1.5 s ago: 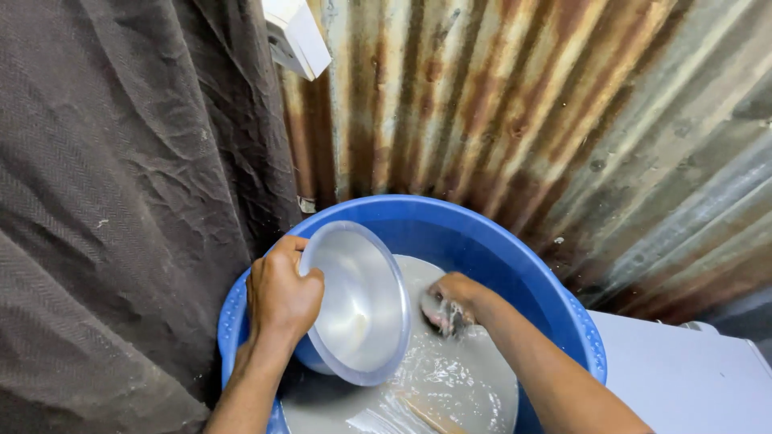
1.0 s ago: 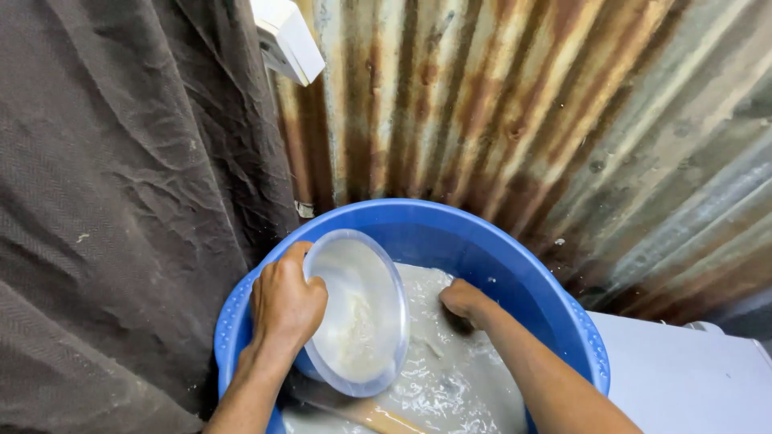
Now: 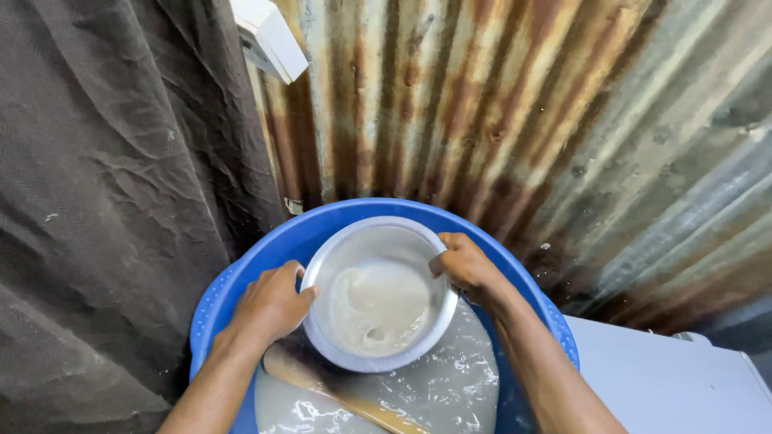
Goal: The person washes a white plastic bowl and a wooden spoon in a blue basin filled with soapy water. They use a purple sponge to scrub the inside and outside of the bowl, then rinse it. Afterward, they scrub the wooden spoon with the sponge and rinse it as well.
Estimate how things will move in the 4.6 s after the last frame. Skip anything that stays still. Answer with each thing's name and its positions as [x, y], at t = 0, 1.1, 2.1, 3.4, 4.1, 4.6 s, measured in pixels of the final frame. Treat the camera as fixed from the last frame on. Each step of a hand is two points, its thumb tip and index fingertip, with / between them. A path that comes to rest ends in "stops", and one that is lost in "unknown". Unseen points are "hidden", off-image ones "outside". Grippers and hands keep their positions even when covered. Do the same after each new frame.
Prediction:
silver metal bowl: [380, 294] [327, 250] [346, 289] [342, 290] [358, 300] [351, 301]
purple sponge cloth: hidden hidden hidden [408, 244] [404, 237] [393, 255]
left hand: [310, 288]/[300, 276] [248, 230]/[265, 233] [338, 243]/[337, 261] [335, 257]/[351, 258] [341, 238]/[310, 268] [350, 245]/[345, 275]
right hand: [431, 276]/[422, 261] [364, 294]/[364, 314] [387, 394]/[381, 373] [415, 272]/[420, 252] [420, 252]/[417, 224] [388, 266]/[395, 248]

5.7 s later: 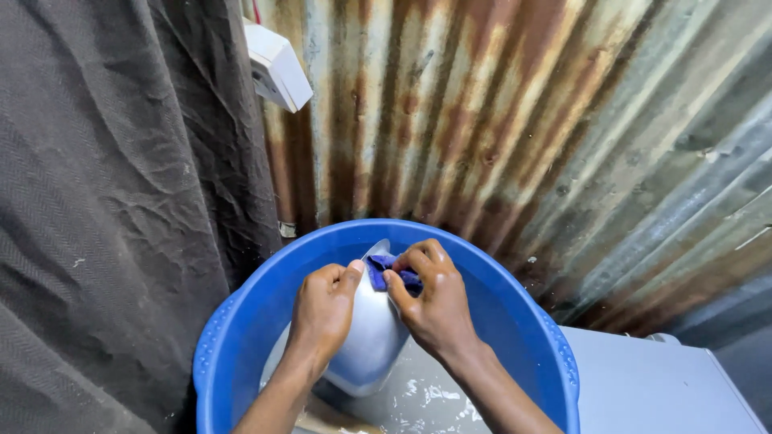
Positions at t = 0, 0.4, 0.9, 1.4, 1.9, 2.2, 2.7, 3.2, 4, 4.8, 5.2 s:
silver metal bowl: [368, 325] [365, 322] [363, 330] [391, 302] [353, 294] [352, 299] [359, 299] [361, 297] [376, 306] [373, 292] [373, 295]
purple sponge cloth: [391, 272] [378, 297] [384, 275] [393, 271] [402, 267] [392, 263] [417, 255] [411, 290] [427, 257] [431, 331] [436, 326]
left hand: [356, 260]/[336, 297] [352, 261]/[342, 299] [350, 259]/[336, 301] [339, 248]/[345, 291] [301, 256]/[321, 269] [302, 259]/[319, 272] [308, 256]/[327, 268] [304, 252]/[324, 265] [331, 255]/[347, 262] [324, 246]/[338, 278] [321, 250]/[340, 265]
right hand: [387, 274]/[393, 274] [383, 332]/[356, 303] [362, 315]/[361, 272] [459, 238]/[428, 257] [371, 319]/[395, 260] [361, 314]/[384, 255] [393, 284]/[415, 249] [416, 312]/[405, 288] [429, 275]/[423, 244] [436, 318]/[435, 327] [449, 326]/[444, 321]

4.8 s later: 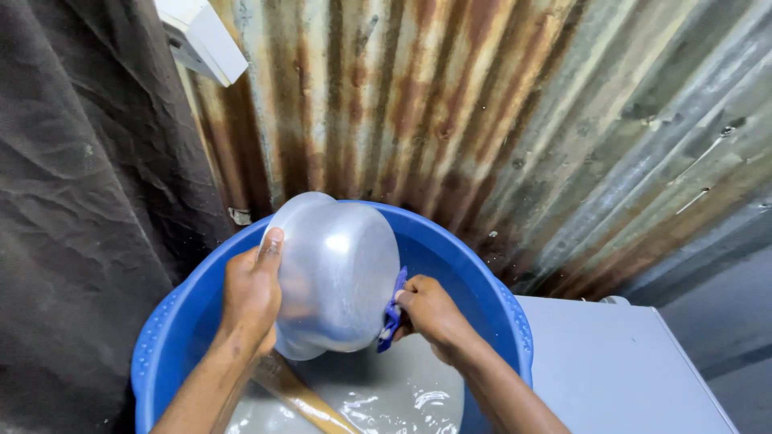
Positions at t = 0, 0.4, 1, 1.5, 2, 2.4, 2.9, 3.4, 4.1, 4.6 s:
silver metal bowl: [329, 275] [330, 278] [323, 277] [331, 304] [356, 294] [340, 252] [334, 252] [375, 312] [340, 306] [335, 304]
purple sponge cloth: [393, 310] [396, 305] [368, 334] [328, 232] [367, 283] [398, 323] [372, 346] [442, 319] [433, 326] [428, 374]
left hand: [274, 230]/[291, 263] [272, 235]/[295, 249] [257, 237]/[280, 244] [298, 235]/[290, 278] [316, 239]/[319, 288] [267, 232]/[285, 265] [266, 239]/[295, 251] [391, 299]/[382, 282] [326, 365]/[328, 340] [372, 331]/[365, 342]
right hand: [398, 297]/[397, 306] [409, 304]/[404, 300] [385, 336]/[381, 332] [337, 253]/[334, 239] [412, 220]/[416, 240] [420, 246]/[379, 250] [384, 291]/[344, 314] [447, 292]/[445, 304] [437, 307]/[436, 321] [441, 346]/[428, 332]

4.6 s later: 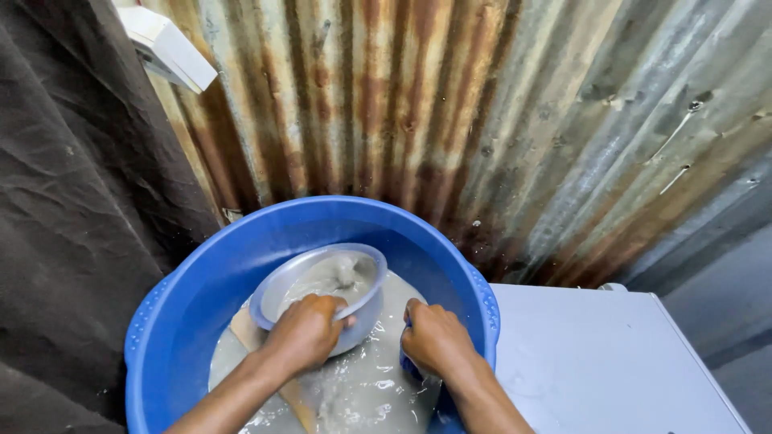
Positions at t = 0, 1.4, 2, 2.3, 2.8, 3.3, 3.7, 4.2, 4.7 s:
silver metal bowl: [321, 295] [340, 290] [584, 249] [597, 319] [572, 371] [573, 357] stops
purple sponge cloth: [409, 359] hidden hidden hidden hidden hidden hidden hidden [328, 280]
wooden spoon: [283, 381] hidden [317, 372] [318, 371] [290, 376] [272, 338] [276, 317] [280, 323] [297, 307]
left hand: [354, 319]/[349, 330] [259, 285]/[274, 283] [305, 342]/[289, 357] [319, 348]/[291, 344] [293, 334]/[282, 305] [296, 299]/[302, 294] [305, 290]/[305, 296] [301, 302]/[318, 310] [321, 307]/[331, 292]
right hand: [419, 332]/[410, 321] [422, 294]/[439, 298] [677, 208]/[717, 263] [590, 296]/[602, 296] [517, 354]/[541, 349] [357, 368]/[349, 325] outside/[370, 433] [414, 385]/[414, 377] [326, 285]/[324, 269]

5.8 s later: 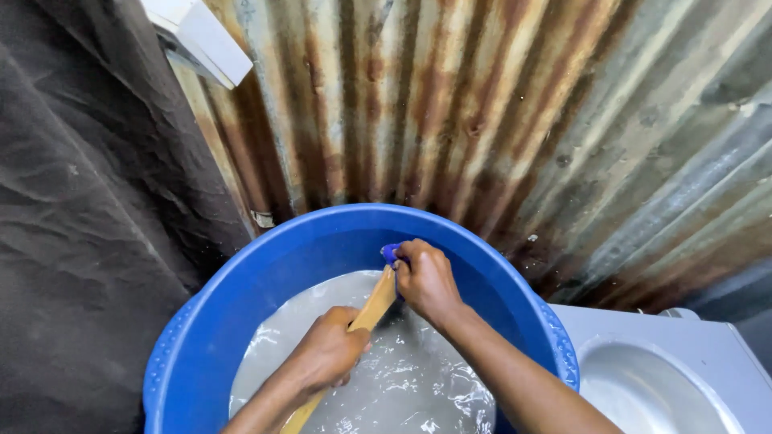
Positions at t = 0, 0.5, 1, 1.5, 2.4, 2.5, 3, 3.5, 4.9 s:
purple sponge cloth: [391, 254] [377, 275] [371, 286] [365, 299] [387, 273] [388, 272] [384, 265] [389, 252] [358, 294]
wooden spoon: [340, 350] [340, 360] [320, 350] [327, 350] [356, 331] [357, 334] [346, 331] [349, 339] [343, 353]
left hand: [357, 336]/[368, 340] [356, 337]/[362, 340] [331, 318]/[343, 328] [351, 311]/[356, 322] [381, 312]/[388, 313] [381, 310]/[387, 313] [371, 310]/[361, 313] [369, 314]/[374, 320] [359, 331]/[358, 339]
right hand: [402, 263]/[395, 257] [386, 288]/[388, 285] [399, 319]/[386, 321] [374, 290]/[367, 287] [383, 249]/[383, 282] [382, 246]/[374, 269] [395, 264]/[395, 252] [397, 255]/[393, 252] [368, 293]/[360, 288]

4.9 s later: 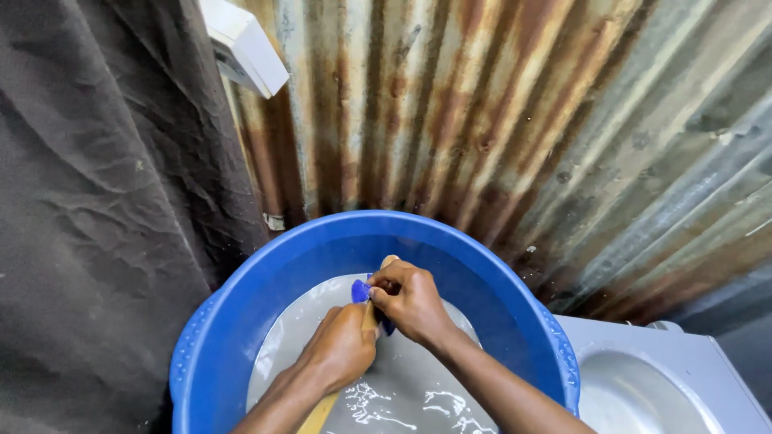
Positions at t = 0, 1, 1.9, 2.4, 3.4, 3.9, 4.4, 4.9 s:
purple sponge cloth: [364, 293] [377, 297] [378, 282] [381, 278] [406, 301] [363, 297] [383, 268] [376, 280]
wooden spoon: [351, 347] [354, 336] [346, 343] [346, 344] [334, 352] [347, 345] [352, 340] [354, 340]
left hand: [367, 327]/[365, 335] [355, 335]/[368, 328] [369, 329]/[356, 330] [368, 331]/[357, 318] [360, 330]/[348, 338] [358, 331]/[362, 335] [372, 326]/[360, 317] [371, 325]/[363, 331]
right hand: [374, 292]/[366, 287] [387, 292]/[376, 292] [389, 290]/[390, 287] [394, 283]/[394, 283] [422, 302]/[416, 301] [378, 306]/[383, 305] [396, 275]/[394, 275] [388, 281]/[385, 281]

